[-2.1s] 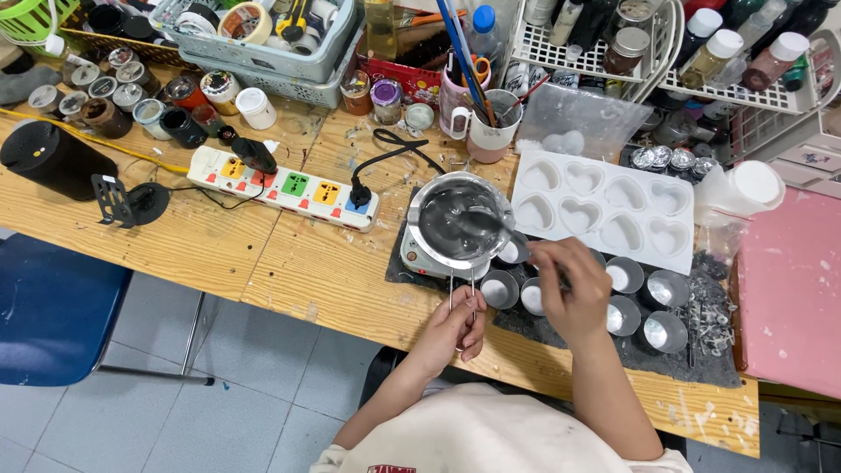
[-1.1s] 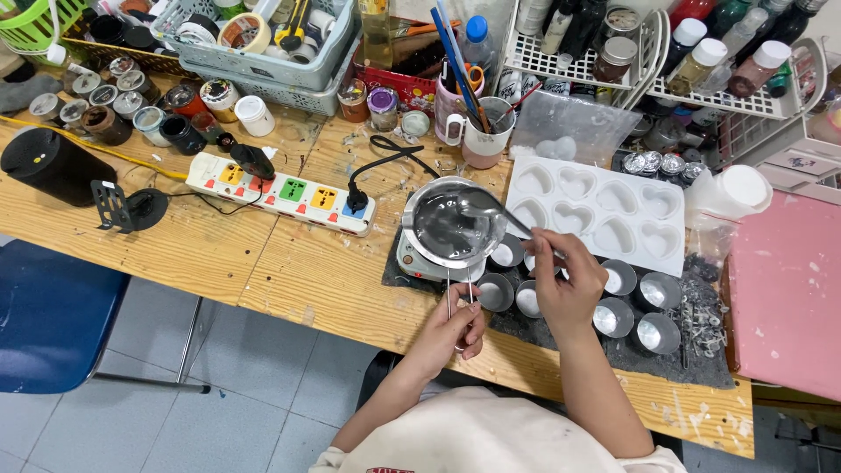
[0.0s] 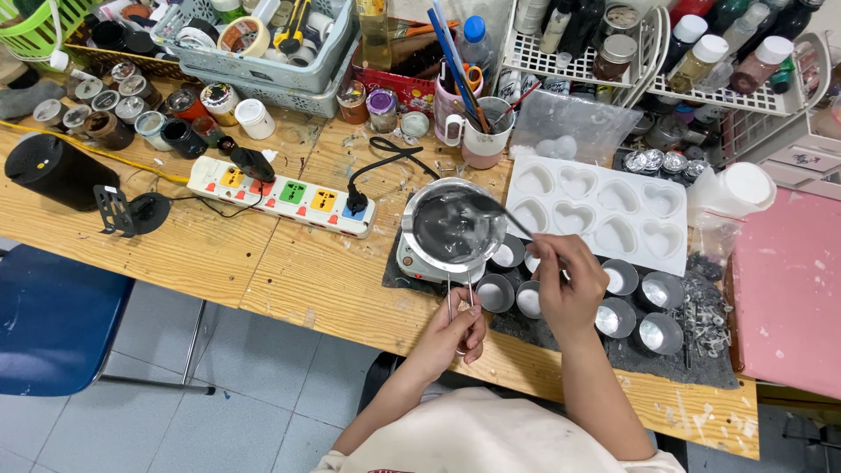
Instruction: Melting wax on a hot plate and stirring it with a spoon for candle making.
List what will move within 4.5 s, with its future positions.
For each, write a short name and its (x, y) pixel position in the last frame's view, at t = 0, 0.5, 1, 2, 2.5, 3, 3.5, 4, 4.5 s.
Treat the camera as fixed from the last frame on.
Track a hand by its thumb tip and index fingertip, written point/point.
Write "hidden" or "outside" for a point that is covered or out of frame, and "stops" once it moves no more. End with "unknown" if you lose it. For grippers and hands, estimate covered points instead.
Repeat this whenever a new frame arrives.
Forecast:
metal spoon: (514, 223) (486, 249) (515, 218) (484, 249) (511, 217) (481, 244) (510, 217) (488, 241) (486, 234)
right hand: (544, 241)/(537, 235) (517, 246)/(509, 244) (545, 229)/(538, 222) (517, 246)/(503, 245) (541, 236)/(531, 229) (507, 247)/(499, 245) (551, 227)/(535, 220) (516, 246)/(508, 241) (532, 231)/(517, 228)

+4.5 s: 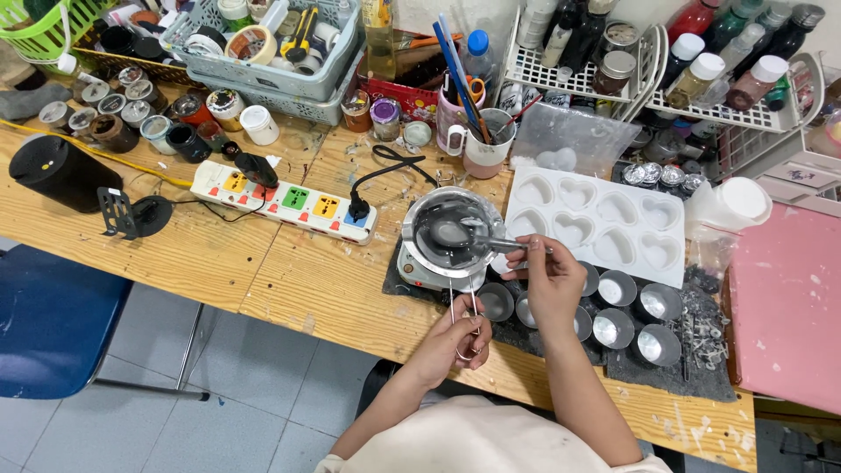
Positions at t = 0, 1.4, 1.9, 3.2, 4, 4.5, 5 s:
metal spoon: (489, 243) (497, 248) (481, 254) (488, 246) (491, 242) (498, 223) (492, 235)
left hand: (477, 317)/(483, 312) (404, 283)/(422, 291) (393, 273)/(408, 289) (397, 280)/(413, 297) (425, 293)/(452, 311) (462, 310)/(476, 323) (492, 307)/(503, 320)
right hand: (535, 241)/(519, 238) (514, 260)/(513, 253) (491, 267)/(492, 260) (488, 239)/(492, 232) (512, 233)/(507, 233) (552, 209)/(535, 215) (499, 267)/(501, 250)

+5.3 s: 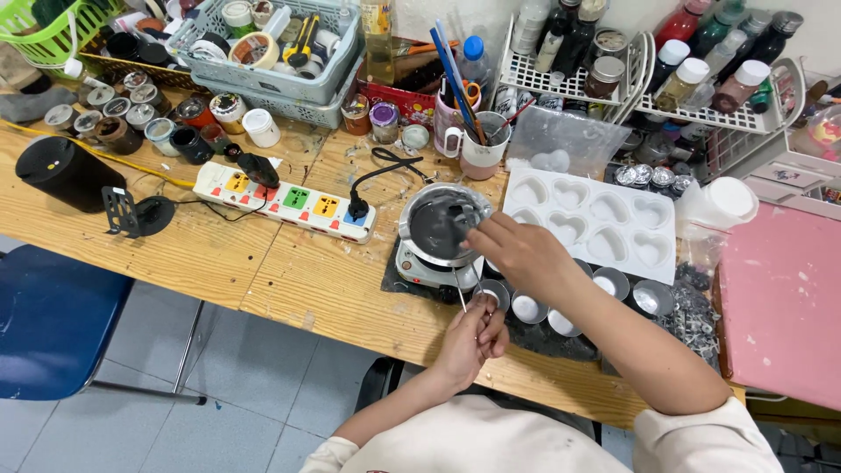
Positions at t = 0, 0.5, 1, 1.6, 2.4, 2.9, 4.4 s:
metal spoon: (465, 226) (481, 202) (485, 212) (483, 239) (460, 232) (431, 211) (491, 221)
left hand: (482, 296)/(489, 314) (468, 297)/(475, 316) (466, 298)/(474, 314) (465, 297)/(472, 314) (466, 296)/(473, 313) (469, 297)/(477, 311) (427, 287)/(449, 310)
right hand: (485, 253)/(473, 236) (501, 191)/(497, 195) (509, 205)/(503, 207) (499, 250)/(497, 241) (460, 226)/(467, 219) (455, 227)/(450, 218) (509, 237)/(508, 229)

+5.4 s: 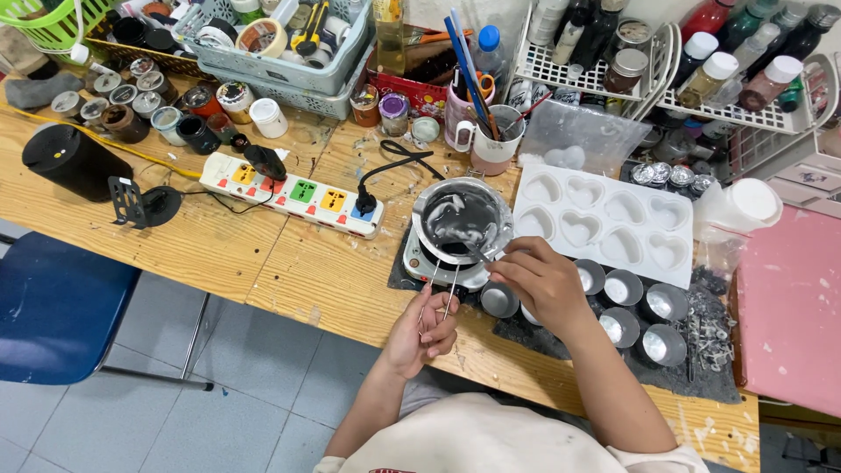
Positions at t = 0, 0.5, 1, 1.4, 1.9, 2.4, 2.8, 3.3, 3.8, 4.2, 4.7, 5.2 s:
metal spoon: (484, 258) (505, 230) (487, 232) (499, 231) (483, 256) (503, 233) (493, 234) (493, 238) (508, 219) (495, 237) (508, 232) (492, 242)
right hand: (491, 278)/(490, 265) (513, 248)/(515, 241) (509, 237)/(500, 237) (535, 236)/(521, 234) (493, 264)/(494, 256) (531, 238)/(521, 235) (514, 242)/(506, 240) (524, 233)/(507, 236) (534, 234)/(526, 227) (517, 231)/(505, 231) (541, 234)/(526, 233) (502, 244)/(501, 237)

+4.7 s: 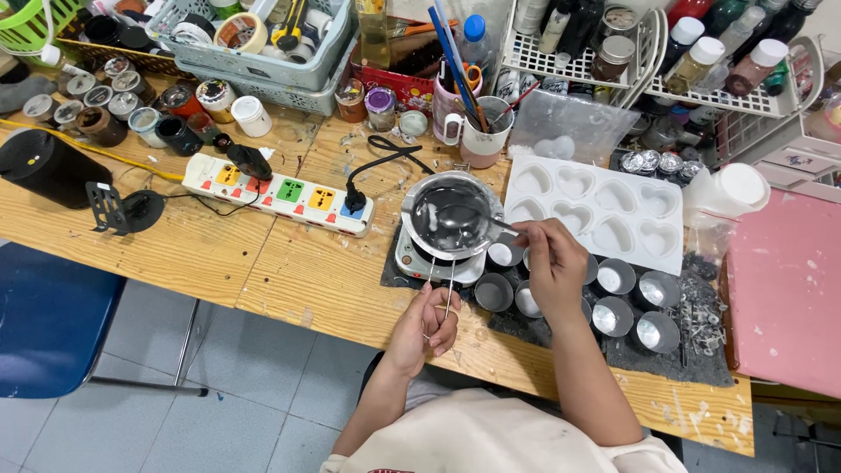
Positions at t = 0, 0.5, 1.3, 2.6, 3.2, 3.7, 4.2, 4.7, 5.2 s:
metal spoon: (499, 225) (484, 235) (486, 230) (482, 231) (480, 251) (477, 243) (481, 239) (476, 242) (483, 249)
right hand: (532, 226)/(518, 225) (493, 237)/(492, 230) (511, 224)/(498, 226) (517, 235)/(500, 235) (504, 268)/(498, 262) (528, 247)/(510, 245) (532, 245)/(514, 240) (509, 249)/(495, 242) (526, 253)/(509, 251)

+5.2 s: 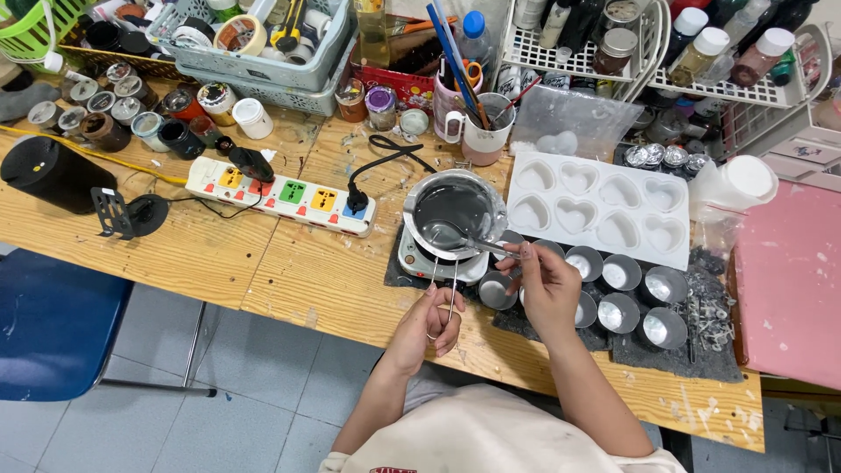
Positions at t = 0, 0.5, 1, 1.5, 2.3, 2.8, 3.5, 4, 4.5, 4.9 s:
metal spoon: (482, 246) (487, 244) (485, 246) (487, 241) (516, 234) (562, 238) (751, 301) (764, 312) (562, 242) (485, 242)
right hand: (526, 249)/(509, 247) (531, 249)/(511, 251) (519, 256)/(506, 254) (533, 243)/(514, 245) (577, 229)/(553, 234) (631, 242)/(605, 242) (832, 343)/(793, 330) (810, 344)/(784, 335) (625, 271)/(606, 266) (501, 249)/(497, 244)

